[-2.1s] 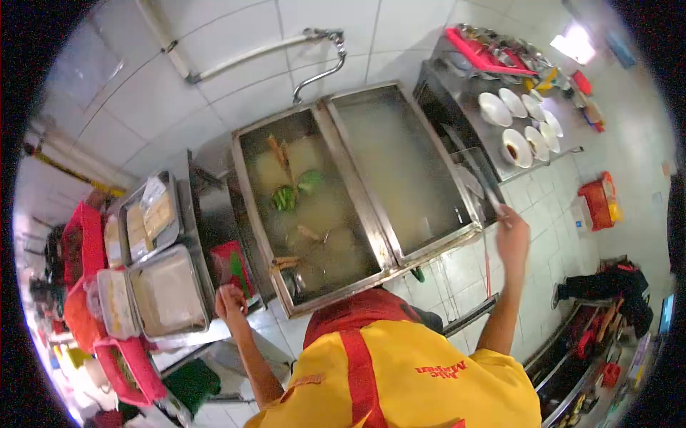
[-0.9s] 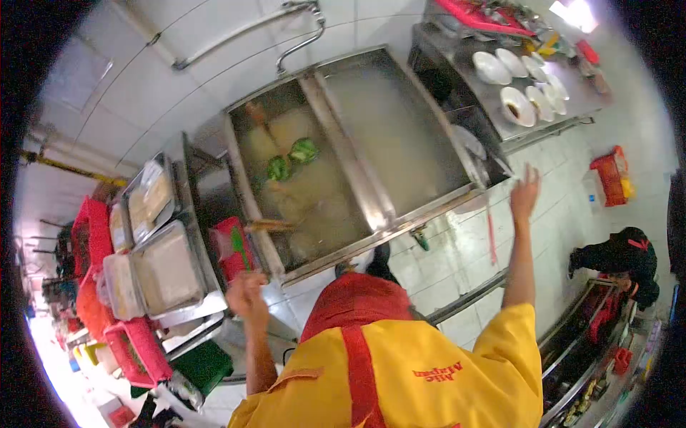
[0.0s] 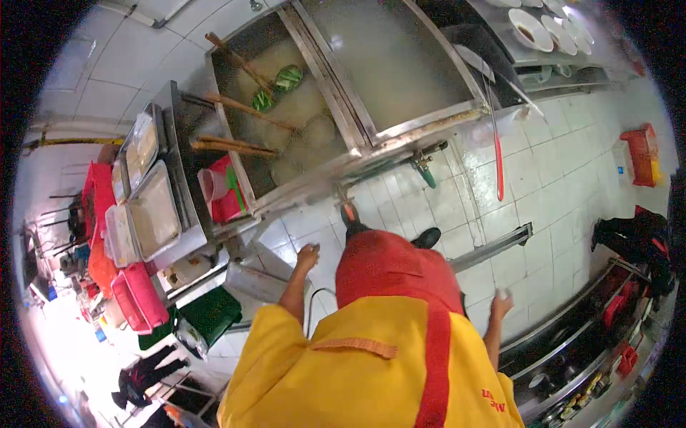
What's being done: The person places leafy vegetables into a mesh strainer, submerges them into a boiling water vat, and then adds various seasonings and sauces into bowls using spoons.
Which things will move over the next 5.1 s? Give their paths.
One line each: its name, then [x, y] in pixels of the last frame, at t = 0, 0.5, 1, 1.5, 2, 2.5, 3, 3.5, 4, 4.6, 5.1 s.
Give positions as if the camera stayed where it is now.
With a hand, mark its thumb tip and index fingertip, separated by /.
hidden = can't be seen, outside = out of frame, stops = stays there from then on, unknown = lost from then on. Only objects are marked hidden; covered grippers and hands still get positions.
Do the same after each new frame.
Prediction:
white bowl: outside outside outside outside outside outside outside outside outside outside [532, 5]
left hand: [319, 245]/[318, 251] [388, 262]/[385, 266] [410, 241]/[401, 247] [433, 249]/[429, 252] [419, 262]/[415, 265] [414, 260]/[412, 264] [462, 268]/[456, 268] [559, 227]/[553, 225] [594, 118]/[590, 119] [559, 43]/[556, 44] [494, 0]/outside
right hand: [497, 290]/[507, 290] [512, 309]/[510, 310] [502, 292]/[500, 294] [423, 261]/[421, 261] [432, 264]/[430, 264] [423, 266]/[425, 266] [480, 303]/[485, 303] [533, 274]/[531, 280] [582, 128]/[578, 127] [544, 13]/[540, 6] [549, 16]/[546, 13]

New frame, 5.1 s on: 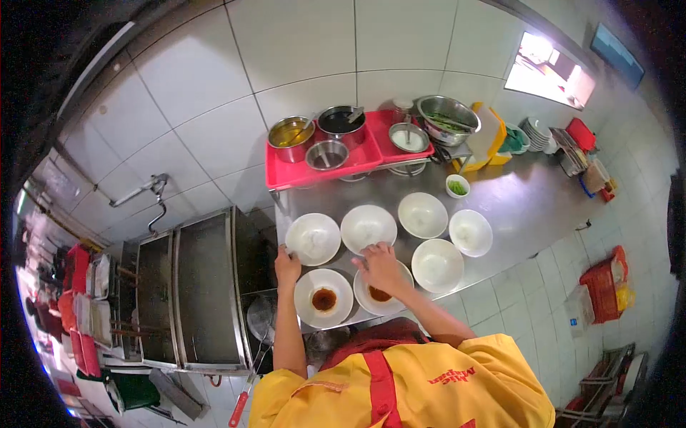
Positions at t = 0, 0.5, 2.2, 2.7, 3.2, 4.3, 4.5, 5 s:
right hand: [358, 261]/[365, 252] [403, 241]/[412, 227] unknown

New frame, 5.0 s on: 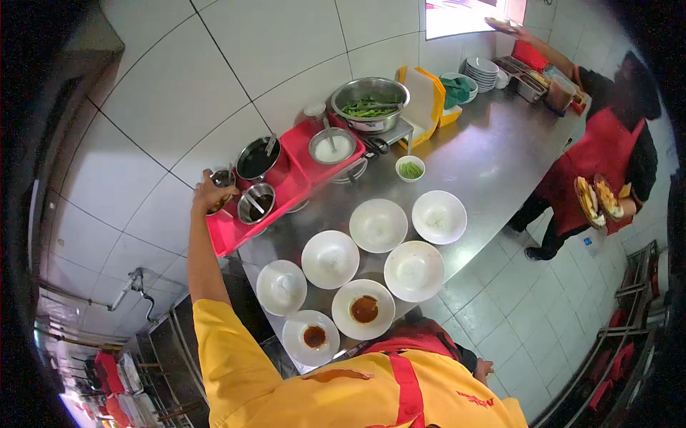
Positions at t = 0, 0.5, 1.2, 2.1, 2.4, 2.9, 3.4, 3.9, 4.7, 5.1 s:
steel pot of yellow oil: [221, 186] [211, 183] [378, 275] [374, 291] [361, 295] [355, 291] [357, 294] [342, 297] [200, 190] [217, 186]
long steel spoon: hidden [217, 167] [395, 276] [418, 270] [423, 265] [441, 258] [420, 265] [356, 294] [204, 170] [226, 171]
left hand: [235, 192]/[208, 172] [222, 187]/[193, 164] [388, 303]/[370, 248] [394, 316]/[364, 270] [382, 318]/[349, 276] [376, 312]/[340, 273] [378, 316]/[344, 275] [364, 321]/[326, 281] [213, 189]/[180, 172] [232, 189]/[204, 173]
right hand: [478, 359]/[487, 362] [493, 342]/[502, 342] [408, 277]/[410, 247] [444, 234]/[441, 257] [444, 255]/[444, 265] [457, 294]/[464, 286] [456, 261]/[451, 275] [368, 302]/[369, 297] [507, 284]/[507, 288] [495, 323]/[497, 326]

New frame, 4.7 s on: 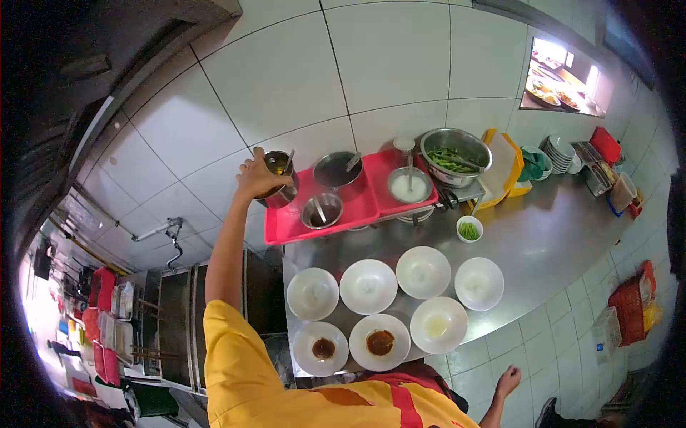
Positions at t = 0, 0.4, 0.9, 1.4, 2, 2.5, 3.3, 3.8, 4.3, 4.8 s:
steel pot of yellow oil: [275, 178] [290, 180] [289, 187] stops
long steel spoon: [287, 163] [305, 170] [304, 182] stops
steel seasoning shaker: [403, 150] [403, 150] [403, 150] [403, 147] [439, 185] [457, 355] [452, 340] [403, 171] [396, 150] [399, 155]
left hand: [290, 183]/[262, 154] [304, 189]/[282, 163] [323, 169]/[301, 140] [408, 161]/[404, 143] [460, 215]/[448, 190] [455, 341]/[458, 347] [446, 322]/[457, 329] [406, 167]/[401, 161] [408, 158]/[398, 147] [386, 179]/[385, 174]
right hand: [513, 365]/[512, 368] [487, 397]/[488, 401] [485, 378]/[486, 380] [480, 396]/[479, 399] [492, 386]/[490, 390] [500, 363]/[499, 363] [442, 369]/[470, 335] [495, 354]/[517, 336] [492, 355]/[512, 343] [480, 338]/[498, 320]

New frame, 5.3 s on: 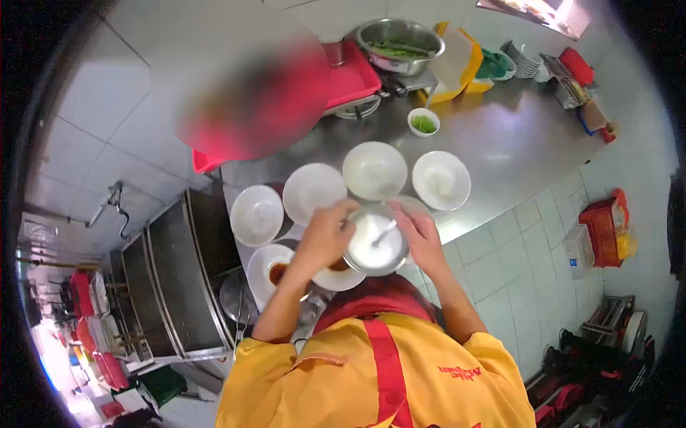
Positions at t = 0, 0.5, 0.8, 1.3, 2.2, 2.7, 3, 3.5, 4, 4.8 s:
steel bowl of white seasoning: [375, 240] [359, 263] [362, 262] [339, 260] [325, 267] [284, 293] [285, 300] [253, 330] [289, 273] [335, 75]
small steel spoon: [384, 232] [393, 252] [395, 248] [409, 228] [384, 235] [341, 248] [298, 273] [267, 275] [276, 262] [329, 68]
left hand: [349, 219]/[355, 205] [340, 260]/[338, 241] [342, 259]/[340, 240] [320, 257]/[318, 241] [305, 266]/[301, 251] [269, 295]/[261, 282] [268, 306]/[258, 293] [240, 337]/[230, 329] [265, 271]/[263, 256] [313, 76]/[308, 70]
right hand: [403, 217]/[398, 202] [397, 250]/[404, 254] [403, 245]/[403, 250] [428, 228]/[431, 233] [391, 232]/[396, 237] [350, 237]/[354, 244] [306, 270]/[312, 269] [273, 260]/[281, 263] [300, 258]/[314, 253] [435, 247]/[438, 258]

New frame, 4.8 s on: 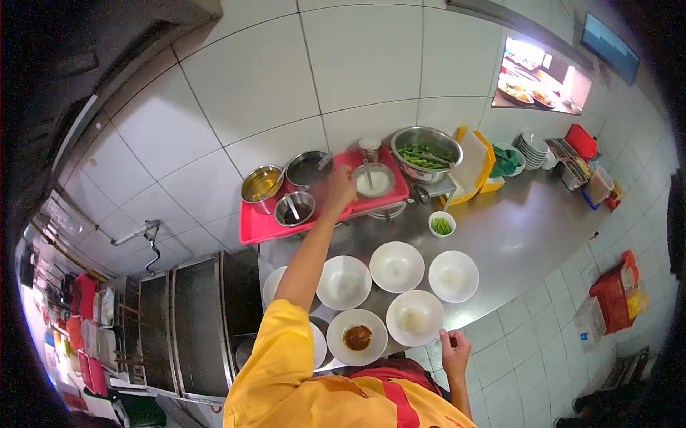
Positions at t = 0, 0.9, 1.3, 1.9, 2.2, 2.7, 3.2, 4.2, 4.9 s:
small steel sauce ladle: [325, 162] [325, 160] [312, 159] [317, 155] [318, 159] [319, 158] [322, 155] [332, 158] [372, 168]
left hand: [354, 179]/[350, 173] [323, 413]/[327, 415] [318, 395]/[324, 397] [315, 391]/[321, 393] [314, 391]/[319, 392] [314, 393]/[320, 394] [313, 394]/[319, 394] [312, 396]/[318, 395] [311, 411]/[318, 409]
right hand: [443, 331]/[445, 341] [327, 150]/[336, 144] [314, 149]/[322, 142] [318, 142]/[319, 144] [324, 145]/[326, 148] [328, 142]/[331, 146] [321, 151]/[332, 151] [348, 151]/[345, 155] [409, 153]/[405, 160]

